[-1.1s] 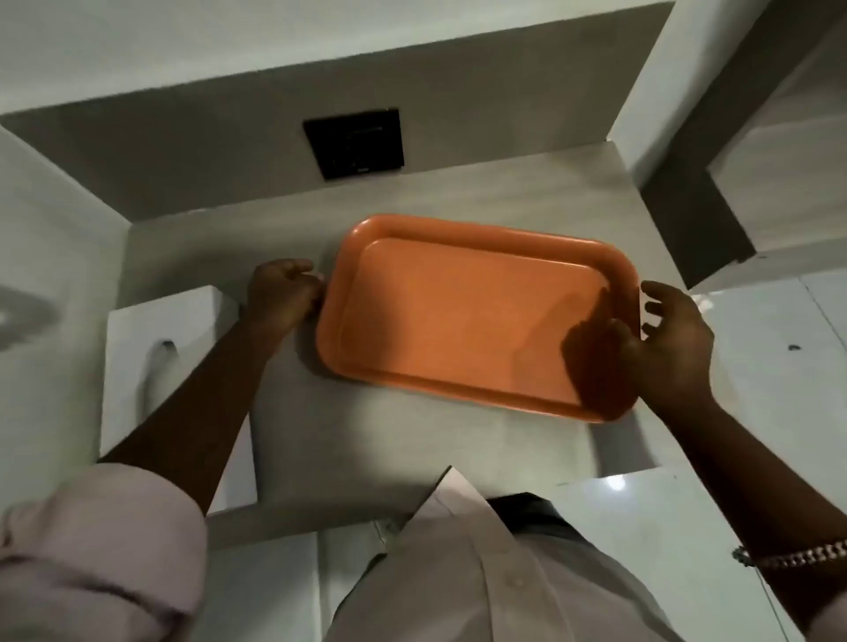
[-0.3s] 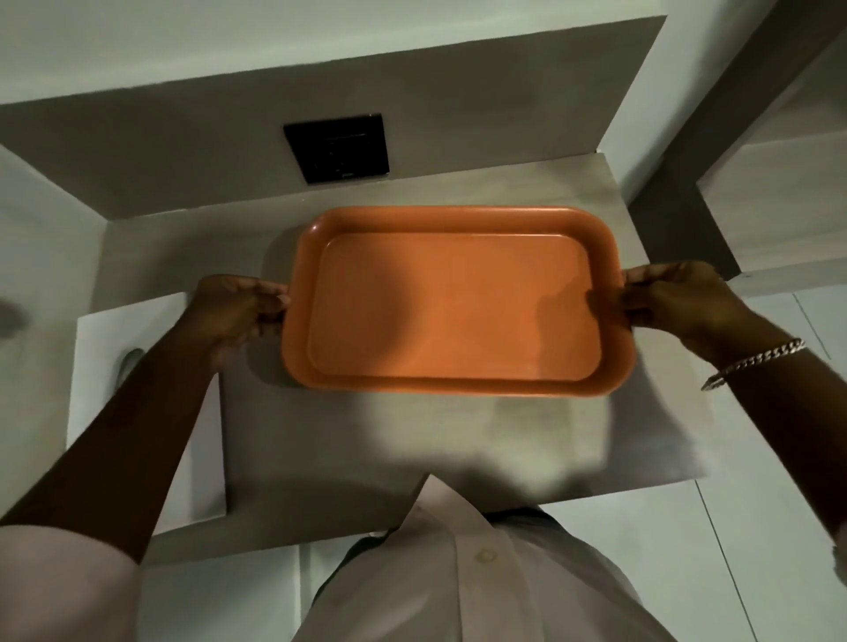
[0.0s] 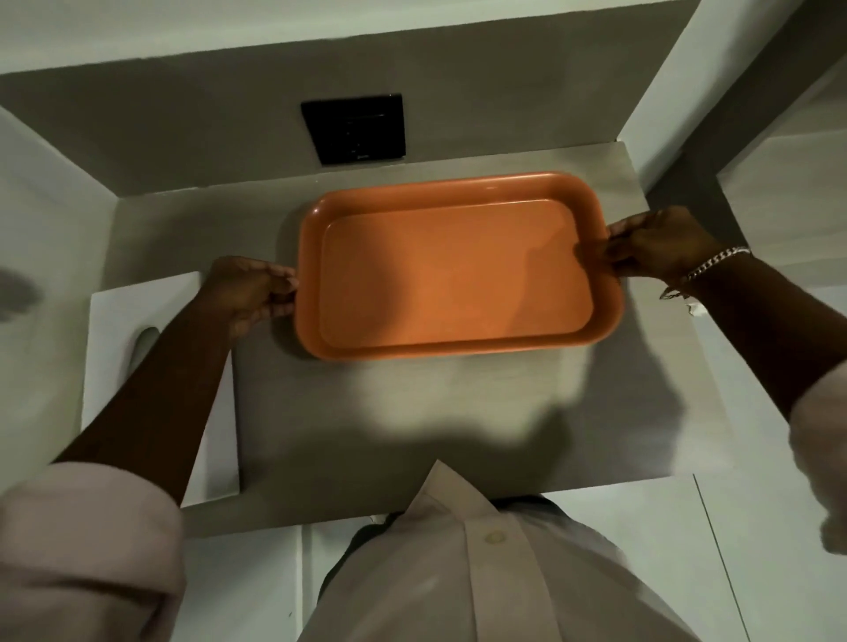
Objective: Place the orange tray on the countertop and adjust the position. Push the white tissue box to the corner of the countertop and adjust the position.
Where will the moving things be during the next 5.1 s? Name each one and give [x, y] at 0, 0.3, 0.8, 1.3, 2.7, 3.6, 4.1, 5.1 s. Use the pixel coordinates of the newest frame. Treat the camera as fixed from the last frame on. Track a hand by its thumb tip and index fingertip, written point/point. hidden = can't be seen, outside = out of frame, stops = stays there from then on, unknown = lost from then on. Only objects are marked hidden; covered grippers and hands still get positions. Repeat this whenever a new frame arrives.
orange plastic tray: [457, 267] [450, 274] [451, 277] [449, 277] [442, 224] stops
white tissue box: [153, 384] [153, 384] [153, 384] [153, 384] [153, 384] [156, 377] [132, 338] [116, 299]
left hand: [295, 285]/[297, 278] [292, 285]/[297, 282] [376, 199]/[347, 135] [426, 385]/[397, 325] [326, 343]/[266, 285] [218, 407]/[122, 383] [194, 362]/[101, 338] [206, 399]/[135, 352]
right hand: [600, 259]/[597, 246] [589, 269]/[585, 255] [532, 177]/[563, 120] [456, 379]/[480, 316] [365, 329]/[374, 249] [228, 407]/[234, 339] [242, 410]/[235, 348] [178, 357]/[140, 303]

